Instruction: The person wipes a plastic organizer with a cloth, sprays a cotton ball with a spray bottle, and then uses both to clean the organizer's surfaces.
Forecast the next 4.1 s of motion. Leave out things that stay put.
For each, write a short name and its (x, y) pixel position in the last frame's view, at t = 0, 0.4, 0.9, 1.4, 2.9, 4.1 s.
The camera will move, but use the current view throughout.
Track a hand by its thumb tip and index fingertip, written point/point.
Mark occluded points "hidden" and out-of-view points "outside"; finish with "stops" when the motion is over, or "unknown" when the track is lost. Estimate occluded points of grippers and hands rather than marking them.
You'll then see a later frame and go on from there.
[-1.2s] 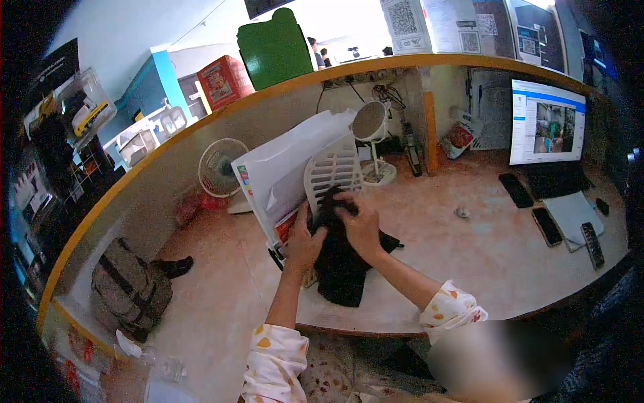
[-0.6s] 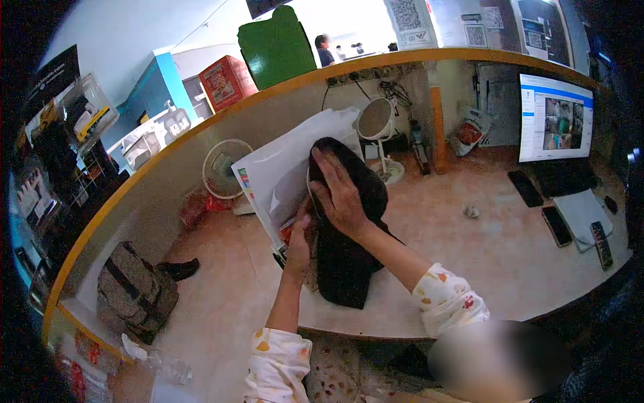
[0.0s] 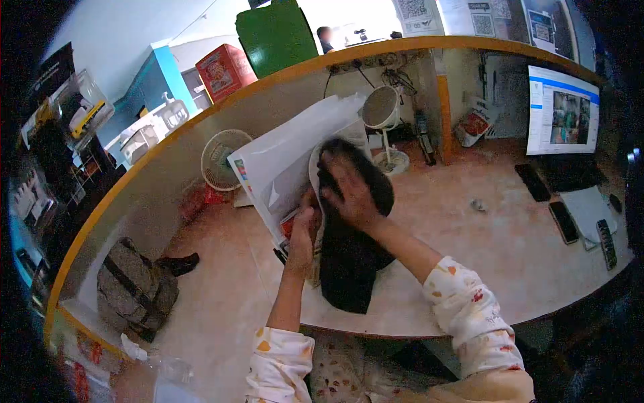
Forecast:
white plastic organizer with papers: (308, 179) (311, 175) (312, 187) (318, 189) (310, 181) (309, 184)
black cloth: (352, 227) (357, 227) (359, 249) (379, 254) stops
small cotton ball: (478, 206) (478, 206) (478, 206) hidden (316, 158) (326, 140)
right hand: (325, 189)/(327, 156) (323, 214)/(319, 185) (363, 221)/(359, 197) (453, 204)/(452, 191) (320, 163)/(316, 157) (327, 141)/(325, 134)

